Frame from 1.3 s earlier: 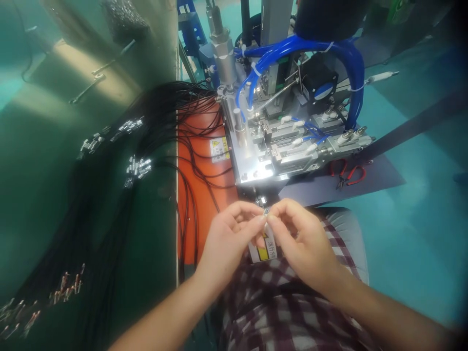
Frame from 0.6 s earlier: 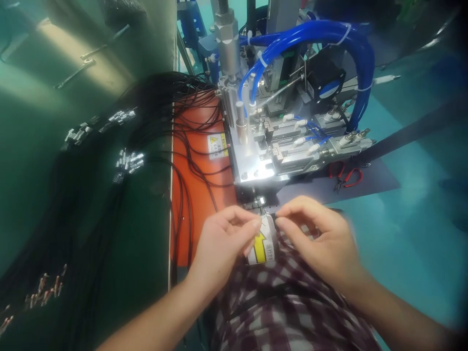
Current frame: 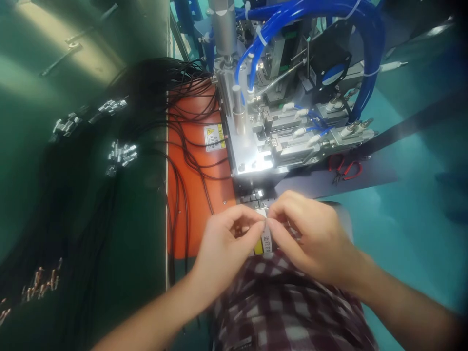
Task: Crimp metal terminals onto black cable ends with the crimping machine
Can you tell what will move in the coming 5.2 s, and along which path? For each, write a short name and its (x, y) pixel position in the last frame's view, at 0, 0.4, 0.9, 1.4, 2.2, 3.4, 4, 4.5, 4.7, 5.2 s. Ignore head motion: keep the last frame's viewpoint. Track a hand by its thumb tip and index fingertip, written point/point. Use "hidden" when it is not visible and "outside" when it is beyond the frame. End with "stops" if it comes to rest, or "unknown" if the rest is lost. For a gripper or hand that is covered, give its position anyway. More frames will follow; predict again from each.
left hand: (266, 225)/(266, 227) (265, 218)/(261, 224) (259, 213)/(255, 222) (267, 225)/(258, 229) (265, 222)/(257, 228) (261, 218)/(257, 227) (258, 218)/(254, 227) (254, 214)/(250, 222) stops
right hand: (274, 221)/(274, 229) (265, 210)/(270, 222) (260, 214)/(266, 223) (261, 221)/(273, 238) (262, 216)/(267, 228) (267, 208)/(268, 216) (265, 220)/(261, 218) (270, 224)/(263, 223) (268, 220)/(262, 217) (261, 219)/(261, 214)

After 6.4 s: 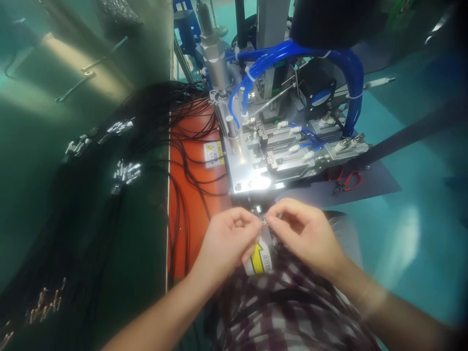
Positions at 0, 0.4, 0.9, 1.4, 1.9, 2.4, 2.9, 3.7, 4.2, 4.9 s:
black cable with exposed wire ends: (264, 220) (261, 223) (262, 224) (263, 223) (264, 222) (264, 227) (268, 236) (267, 233) (265, 229) (264, 229)
left hand: (265, 221)/(258, 234) (262, 220)/(257, 233) (263, 220)/(256, 234) (263, 222)/(260, 228) (263, 222)/(262, 225) (264, 228)/(261, 233) (269, 236)/(263, 234) (263, 232)/(259, 224) (261, 231)/(259, 224) (265, 231)/(261, 236)
right hand: (269, 217)/(267, 223) (271, 223)/(269, 228) (270, 227)/(267, 229) (271, 223)/(269, 230) (274, 223)/(271, 229) (274, 223)/(277, 232) (269, 233)/(279, 240) (268, 231)/(274, 240) (269, 230)/(267, 233) (266, 228)/(269, 238)

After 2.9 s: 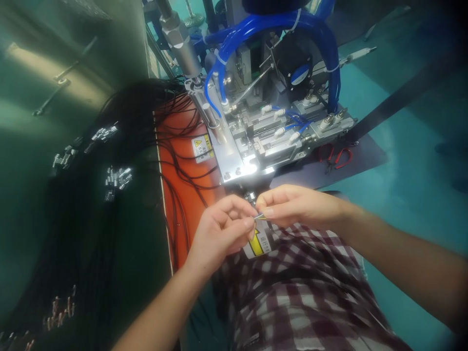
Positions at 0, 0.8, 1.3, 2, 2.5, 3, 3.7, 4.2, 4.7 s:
black cable with exposed wire ends: (259, 217) (257, 215) (255, 212) (255, 212) (252, 210) (255, 212) stops
left hand: (259, 218)/(254, 217) (252, 215)/(250, 208) (252, 214)/(249, 208) (256, 214)/(253, 219) (250, 209)/(249, 210) (256, 211)/(253, 216) (254, 211)/(252, 218) (254, 208)/(250, 217) (259, 214)/(255, 219)
right hand: (258, 215)/(270, 220) (257, 212)/(265, 221) (259, 212)/(259, 216) (257, 212)/(260, 220) (255, 214)/(257, 215) (257, 213)/(256, 210) (256, 211)/(258, 215) (260, 214)/(264, 223) (256, 212)/(265, 228)

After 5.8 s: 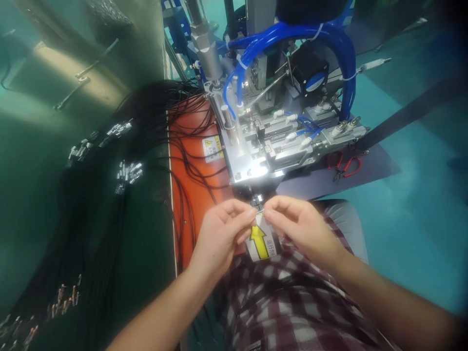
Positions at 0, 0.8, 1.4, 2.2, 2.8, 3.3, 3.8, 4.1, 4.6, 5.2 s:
left hand: (258, 209)/(252, 220) (264, 216)/(259, 225) (261, 211)/(257, 221) (262, 213)/(257, 224) (261, 211)/(258, 223) (261, 212)/(257, 223) (265, 214)/(265, 216) (266, 208)/(266, 217) (259, 202)/(258, 213) (259, 202)/(260, 212)
right hand: (261, 212)/(265, 224) (265, 210)/(267, 219) (263, 212)/(264, 220) (260, 209)/(260, 214) (264, 211)/(263, 215) (263, 209)/(261, 211) (265, 208)/(267, 219) (271, 203)/(273, 215) (271, 197)/(269, 206) (264, 202)/(264, 208)

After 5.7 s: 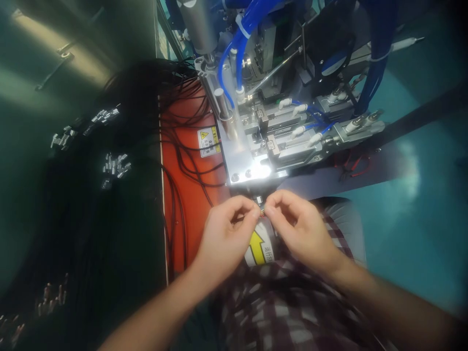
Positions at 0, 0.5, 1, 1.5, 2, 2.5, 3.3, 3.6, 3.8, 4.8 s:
black cable with exposed wire ends: (262, 212) (263, 211) (262, 213) (264, 213) (263, 212) (260, 200) stops
left hand: (261, 211)/(262, 221) (261, 212)/(262, 222) (263, 213)/(266, 223) (262, 211)/(264, 221) (262, 212)/(264, 221) (248, 210)/(260, 205) (242, 213)/(257, 200) (245, 211)/(257, 200) stops
right hand: (267, 208)/(267, 217) (267, 204)/(269, 216) (266, 207)/(269, 221) (273, 203)/(273, 218) (268, 206)/(270, 220) (267, 194)/(270, 207) (264, 195)/(265, 206) stops

